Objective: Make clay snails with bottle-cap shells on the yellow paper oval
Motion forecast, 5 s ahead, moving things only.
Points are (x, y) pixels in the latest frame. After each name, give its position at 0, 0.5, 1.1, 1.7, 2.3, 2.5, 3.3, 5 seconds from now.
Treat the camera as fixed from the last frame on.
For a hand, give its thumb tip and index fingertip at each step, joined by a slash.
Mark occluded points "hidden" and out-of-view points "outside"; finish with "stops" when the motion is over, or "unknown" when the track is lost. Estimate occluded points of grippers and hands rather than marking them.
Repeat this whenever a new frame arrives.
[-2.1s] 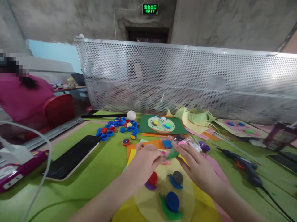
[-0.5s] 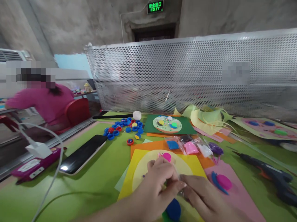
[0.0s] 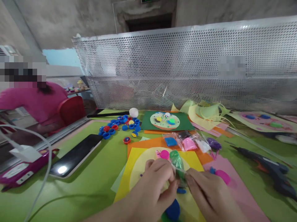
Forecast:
small plastic bag of green clay: (177, 163) (177, 171) (171, 163) (175, 163) (185, 188) (188, 192) (185, 208) (164, 137)
small plastic bag of white clay: (203, 145) (203, 145) (203, 145) (203, 145) (203, 145) (203, 145) (203, 145) (177, 173)
left hand: (171, 183)/(168, 188) (174, 184)/(166, 188) (175, 184)/(176, 184) (173, 176)/(173, 177) (175, 169)/(166, 175) (176, 172)/(167, 183) (181, 181)/(166, 194) (187, 196)/(169, 196)
right hand: (187, 178)/(195, 195) (182, 189)/(187, 206) (185, 180)/(192, 190) (183, 183)/(190, 194) (185, 172)/(186, 180) (190, 168)/(190, 182) (187, 180)/(181, 187) unknown

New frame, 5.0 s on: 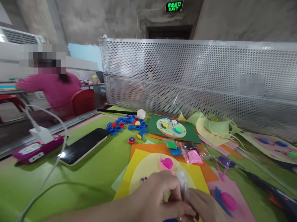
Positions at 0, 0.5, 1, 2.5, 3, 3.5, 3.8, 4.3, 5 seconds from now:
small plastic bag of white clay: (183, 184) (189, 187) (187, 184) (189, 190) (189, 160) stops
small piece of white clay: hidden hidden hidden hidden (173, 161) (186, 193) (184, 187) (179, 177) (174, 166)
small piece of white clay: hidden hidden hidden hidden hidden hidden hidden (199, 179) (190, 176)
left hand: (192, 212)/(173, 207) (189, 203)/(178, 209) (180, 195)/(168, 198) (181, 189)/(166, 136) (175, 161)/(163, 136) (189, 187)/(176, 161) (191, 191)/(176, 162) (182, 173)/(175, 159) (177, 165)/(176, 172)

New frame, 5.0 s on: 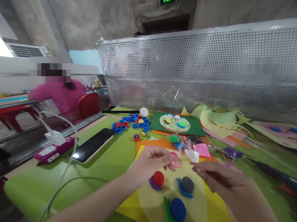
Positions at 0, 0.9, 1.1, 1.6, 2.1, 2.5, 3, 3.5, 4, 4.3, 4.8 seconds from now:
small plastic bag of white clay: (192, 154) (192, 154) (192, 154) (192, 154) (192, 154) (192, 154) (195, 186) (213, 212) (204, 215) (199, 214) (210, 171)
small piece of white clay: (175, 158) (174, 159) (173, 160) (187, 175) hidden hidden hidden hidden hidden hidden hidden
left hand: (178, 157)/(178, 163) (175, 153)/(177, 156) (178, 162)/(179, 158) (184, 180)/(187, 179) (185, 181)/(190, 182) (172, 154)/(176, 152) (183, 174)/(176, 190) (192, 196)/(176, 203) (192, 205)/(173, 204) (197, 197)/(172, 202) (172, 162)/(181, 159)
right hand: (198, 174)/(192, 170) (195, 175)/(189, 174) (196, 173)/(185, 163) (190, 176)/(182, 171) (190, 171)/(179, 157) (195, 158)/(193, 148) (195, 178)/(191, 173) (202, 177)/(213, 204) (195, 192)/(200, 209) (201, 191)/(191, 204) (207, 151)/(207, 149)

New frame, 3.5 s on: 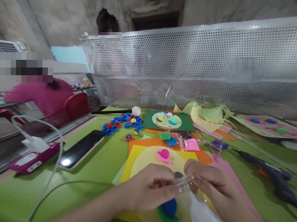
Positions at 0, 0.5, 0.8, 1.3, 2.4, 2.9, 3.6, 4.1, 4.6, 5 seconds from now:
small plastic bag of white clay: (199, 205) (190, 209) (185, 209) (198, 165) (202, 155) stops
left hand: (181, 191)/(165, 200) (180, 200)/(162, 202) (184, 192)/(161, 200) (162, 160)/(172, 156) (180, 182)/(169, 151) (179, 178)/(161, 142) (171, 160)/(170, 151) (171, 162)/(166, 161) (169, 169)/(170, 169) (168, 169)/(170, 166)
right hand: (189, 172)/(199, 196) (183, 187)/(188, 203) (188, 186)/(179, 199) (195, 146)/(196, 144) (190, 184)/(175, 179) (192, 184)/(179, 179) (189, 165)/(183, 161) (185, 165)/(182, 165) (183, 169)/(177, 166) (184, 170)/(185, 175)

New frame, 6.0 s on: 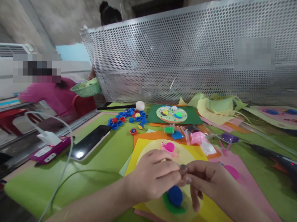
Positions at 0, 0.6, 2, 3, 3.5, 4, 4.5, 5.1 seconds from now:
small piece of white clay: (179, 164) (177, 160) (176, 160) hidden hidden (178, 160) (186, 166) (175, 161)
left hand: (182, 178)/(179, 178) (180, 165)/(180, 162) (178, 159)/(175, 164) (184, 177)/(180, 173) (183, 173)/(191, 159) (179, 164)/(171, 131) (183, 170)/(178, 137) (181, 165)/(171, 133)
right hand: (178, 176)/(182, 182) (190, 155)/(186, 157) (198, 161)/(201, 168) (180, 175)/(182, 185) (182, 176)/(179, 178) (191, 156)/(189, 161) (184, 168)/(183, 169) (189, 160)/(189, 164)

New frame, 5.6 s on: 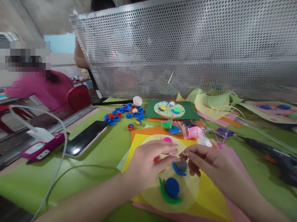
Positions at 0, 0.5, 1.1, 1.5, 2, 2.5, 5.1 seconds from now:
small piece of white clay: (185, 154) hidden hidden hidden hidden hidden (192, 154)
left hand: (176, 158)/(179, 149) (176, 158)/(181, 150) (173, 152)/(176, 155) (173, 152)/(174, 154) (171, 157)/(172, 157) (171, 158)/(170, 158) (168, 154)/(173, 156)
right hand: (185, 152)/(182, 161) (185, 156)/(189, 162) (186, 152)/(185, 162) (185, 156)/(188, 159) (187, 154)/(189, 161) (192, 154)/(192, 158) unknown

